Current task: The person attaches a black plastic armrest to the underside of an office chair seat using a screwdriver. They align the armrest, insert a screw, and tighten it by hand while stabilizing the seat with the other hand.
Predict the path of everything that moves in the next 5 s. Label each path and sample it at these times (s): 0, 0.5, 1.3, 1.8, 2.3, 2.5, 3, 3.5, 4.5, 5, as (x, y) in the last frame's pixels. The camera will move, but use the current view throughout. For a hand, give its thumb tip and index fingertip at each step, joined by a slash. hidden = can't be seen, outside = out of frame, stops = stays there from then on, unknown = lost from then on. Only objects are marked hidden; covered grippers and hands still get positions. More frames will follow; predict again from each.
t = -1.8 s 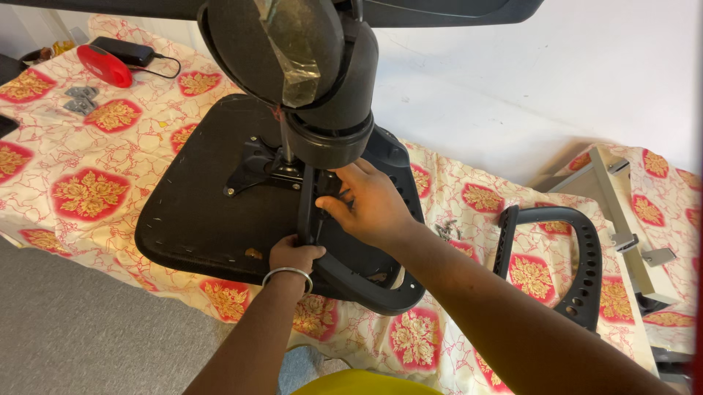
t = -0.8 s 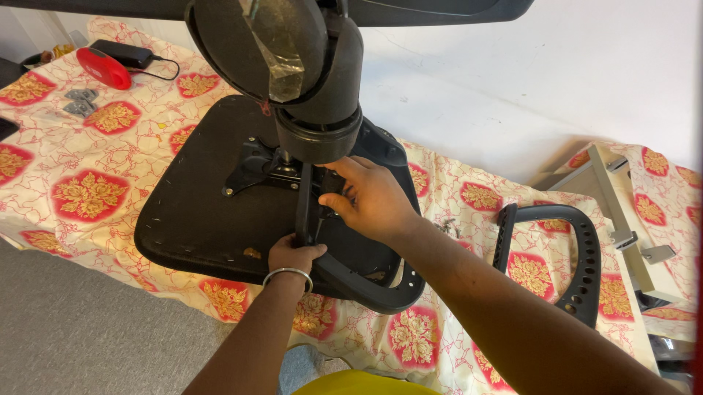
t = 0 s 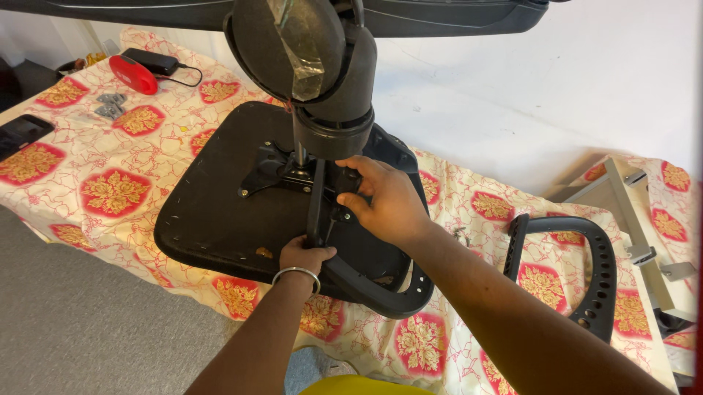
black-handled screwdriver: (341, 193) (340, 190) (339, 190) (339, 190) (342, 189) (341, 189) (341, 191) (340, 192) (342, 199) (349, 205)
right hand: (344, 201)/(345, 163) (347, 196)/(340, 159) (342, 199)/(339, 163) (340, 195)/(335, 158) (344, 198)/(338, 162) (341, 200)/(342, 164) (351, 194)/(338, 160) (347, 197)/(334, 160) (333, 211)/(342, 172) (350, 208)/(338, 181)

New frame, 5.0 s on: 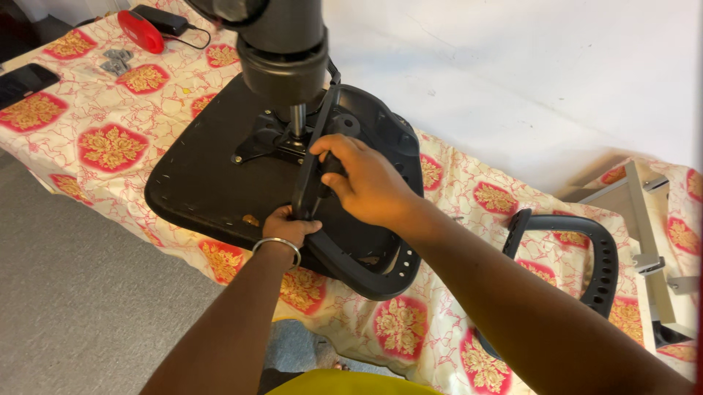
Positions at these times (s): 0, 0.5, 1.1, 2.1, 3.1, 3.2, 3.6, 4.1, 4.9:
black-handled screwdriver: (325, 176) (329, 178) (304, 167) (302, 165) (316, 161) (314, 165) (304, 165) (307, 166) (312, 163)
right hand: (326, 179)/(315, 149) (335, 181)/(322, 148) (308, 174)/(292, 135) (305, 174)/(295, 140) (313, 172)/(306, 133) (319, 177)/(306, 139) (305, 178)/(292, 141) (309, 174)/(293, 134) (314, 172)/(301, 138)

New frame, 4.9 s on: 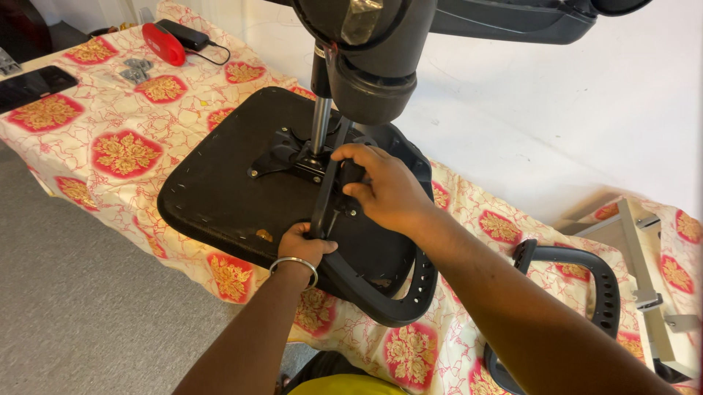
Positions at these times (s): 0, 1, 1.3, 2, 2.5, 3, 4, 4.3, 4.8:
right hand: (347, 192)/(338, 158) (354, 184)/(345, 153) (356, 185)/(352, 147) (345, 196)/(332, 171) (340, 195)/(333, 164) (341, 190)/(361, 155) (340, 202)/(345, 172) (344, 190)/(347, 154) (349, 195)/(346, 161)

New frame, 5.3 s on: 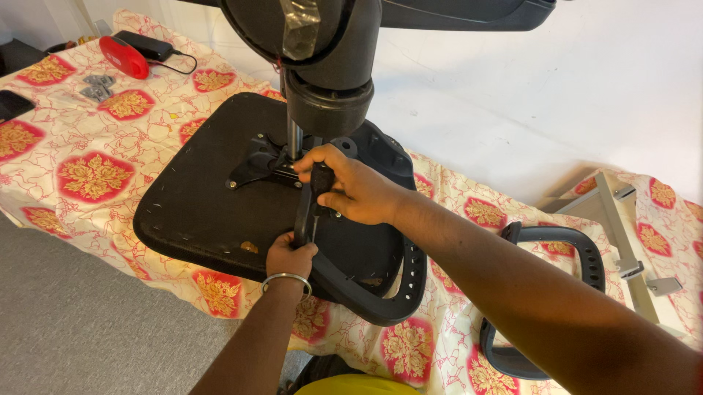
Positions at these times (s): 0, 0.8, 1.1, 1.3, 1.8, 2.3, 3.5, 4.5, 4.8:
black-handled screwdriver: (320, 189) (325, 192) (318, 189) (322, 188) (327, 192) (326, 182) (327, 204) (323, 199) (316, 184)
right hand: (320, 199)/(301, 164) (331, 201)/(313, 180) (316, 203)/(306, 174) (313, 201)/(306, 168) (330, 202)/(318, 185) (319, 193)/(313, 165) (334, 207)/(316, 188) (328, 211)/(301, 188) (323, 190)/(305, 156)

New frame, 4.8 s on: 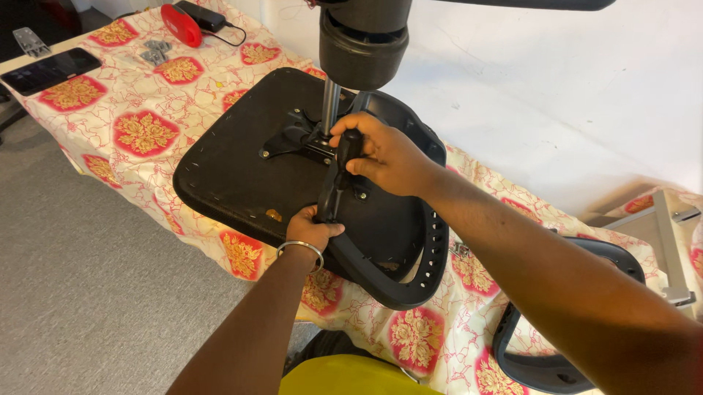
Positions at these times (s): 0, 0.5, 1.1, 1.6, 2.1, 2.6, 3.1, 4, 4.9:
black-handled screwdriver: (346, 160) (347, 160) (345, 180) (353, 167) (352, 162) (347, 163) (345, 159) (347, 162) (366, 167)
right hand: (352, 167)/(337, 131) (349, 166)/(333, 127) (351, 189)/(330, 158) (350, 180)/(339, 142) (353, 166)/(347, 130) (344, 170)/(338, 139) (340, 163)/(332, 129) (344, 171)/(336, 130) (363, 168)/(368, 130)

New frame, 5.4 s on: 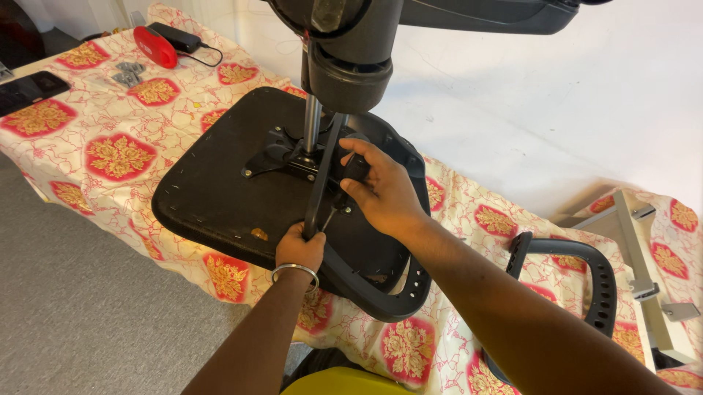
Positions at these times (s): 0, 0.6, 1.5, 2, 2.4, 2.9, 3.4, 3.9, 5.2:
black-handled screwdriver: (349, 181) (342, 185) (347, 183) (338, 179) (340, 172) (337, 173) (336, 172) (326, 169) (324, 172)
right hand: (344, 185)/(343, 145) (339, 191)/(324, 145) (347, 187)/(349, 145) (328, 183)/(337, 140) (337, 176)/(344, 133) (327, 178)/(336, 138) (333, 178)/(338, 137) (319, 180)/(324, 139) (321, 184)/(322, 136)

